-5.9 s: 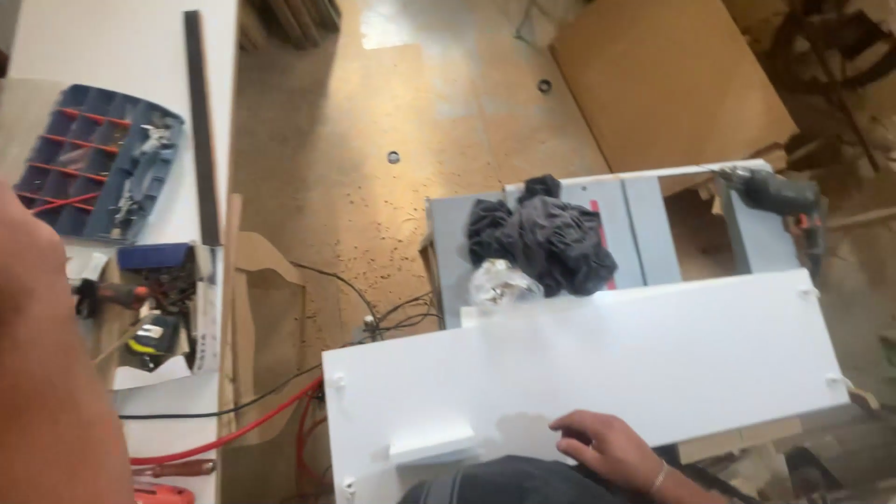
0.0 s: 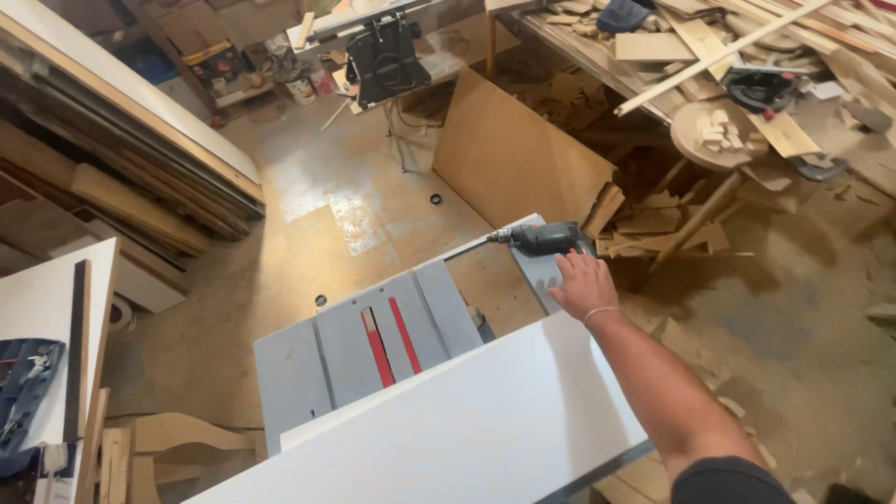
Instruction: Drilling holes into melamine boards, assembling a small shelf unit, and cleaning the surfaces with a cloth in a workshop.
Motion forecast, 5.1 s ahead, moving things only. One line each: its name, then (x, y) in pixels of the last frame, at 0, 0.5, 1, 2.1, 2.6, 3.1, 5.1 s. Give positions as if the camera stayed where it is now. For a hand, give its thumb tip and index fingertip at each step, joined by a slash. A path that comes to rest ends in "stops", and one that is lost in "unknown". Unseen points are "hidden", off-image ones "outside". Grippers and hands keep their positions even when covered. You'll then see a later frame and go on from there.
dark gray corded drill: (550, 239) (541, 250) (693, 363) outside outside outside outside
long white panel with corner brackets: (448, 427) (448, 427) (448, 427) (448, 427) (448, 427) (448, 427) (409, 416)
right hand: (554, 292)/(558, 260) (561, 266)/(550, 242) (687, 387)/(694, 338) outside unknown

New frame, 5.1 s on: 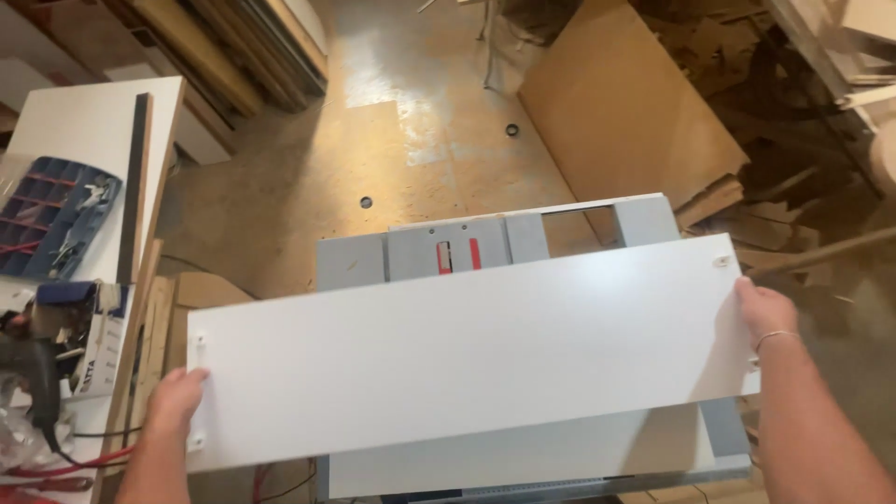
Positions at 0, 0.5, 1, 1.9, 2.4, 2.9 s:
long white panel with corner brackets: (473, 353) (513, 263) (508, 261) (424, 304) stops
plain off-white board: (518, 451) (518, 451) (518, 451) (544, 391) (475, 354) (523, 351)
left hand: (205, 372)/(196, 372) (251, 271)/(239, 274) (256, 272)/(244, 277) (366, 466)/(335, 434) outside/(341, 480) outside/(345, 502)
right hand: (741, 280)/(742, 299) (739, 218)/(746, 238) (732, 224)/(732, 233) unknown

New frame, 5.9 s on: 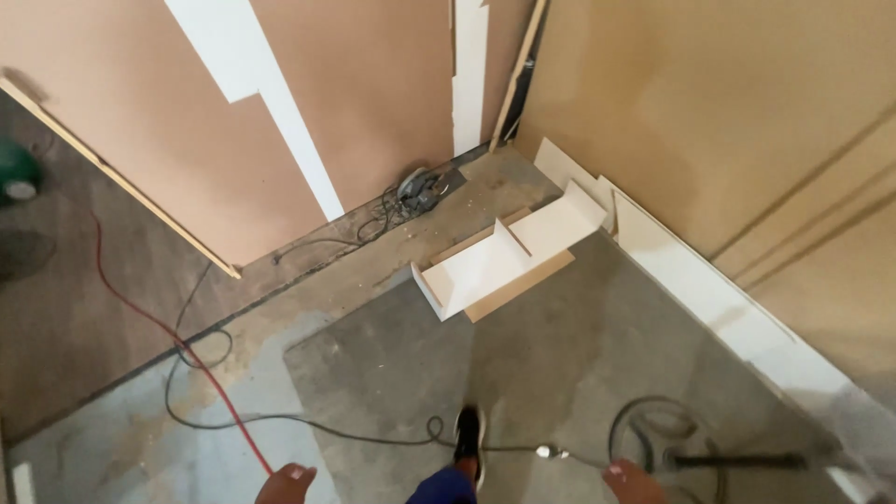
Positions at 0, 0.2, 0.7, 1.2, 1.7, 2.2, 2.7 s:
left hand: (315, 468)/(307, 478) (386, 433)/(376, 440) (506, 209)/(502, 221) (526, 232)/(523, 242) (534, 229)/(519, 242) (526, 243)/(531, 250) (518, 223)/(523, 225)
right hand: (606, 452)/(612, 459) (604, 409)/(610, 411) (634, 300)/(638, 307) (634, 215)/(638, 222) (601, 202)/(610, 203) (601, 211)/(608, 216) (601, 190)/(610, 196)

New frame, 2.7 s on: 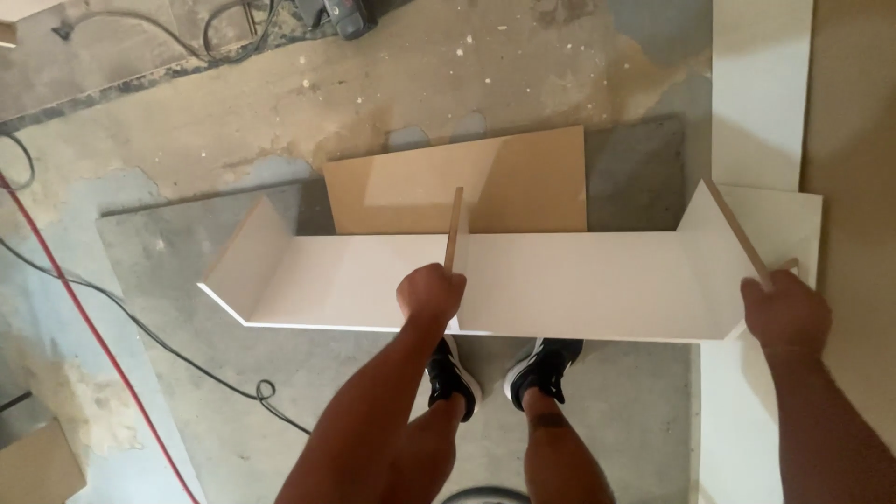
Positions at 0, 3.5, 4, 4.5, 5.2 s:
white shelf unit with three uprights: (469, 280) outside outside outside outside
left hand: (447, 283)/(448, 299) outside outside outside outside
right hand: (752, 278)/(760, 303) outside outside outside outside

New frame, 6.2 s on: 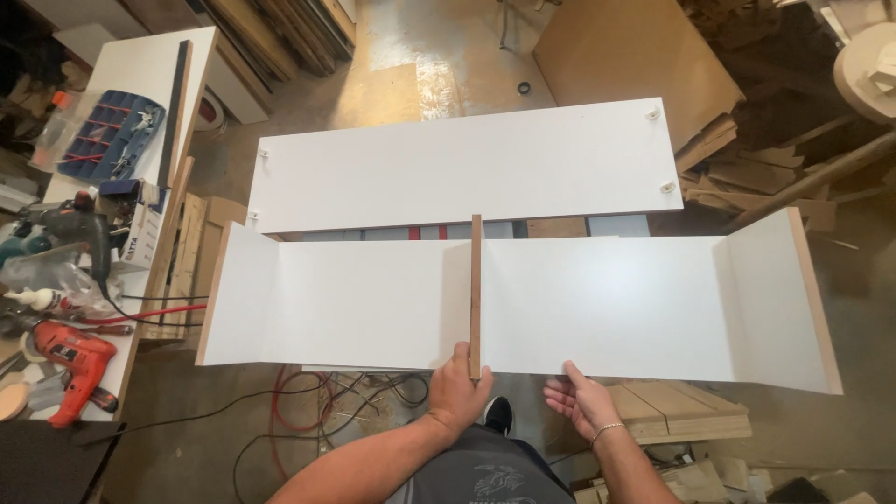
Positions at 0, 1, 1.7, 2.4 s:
long white panel with corner brackets: (462, 167) (462, 167) (462, 167) (463, 186)
white shelf unit with three uprights: (484, 301) (529, 292) (495, 317) (496, 302)
left hand: (485, 368)/(472, 355) (222, 334)/(220, 348) (221, 275)/(210, 274) (253, 171)/(250, 202)
right hand: (566, 362)/(561, 372) (460, 341)/(483, 346) (527, 239)/(541, 239) (637, 137)/(659, 167)

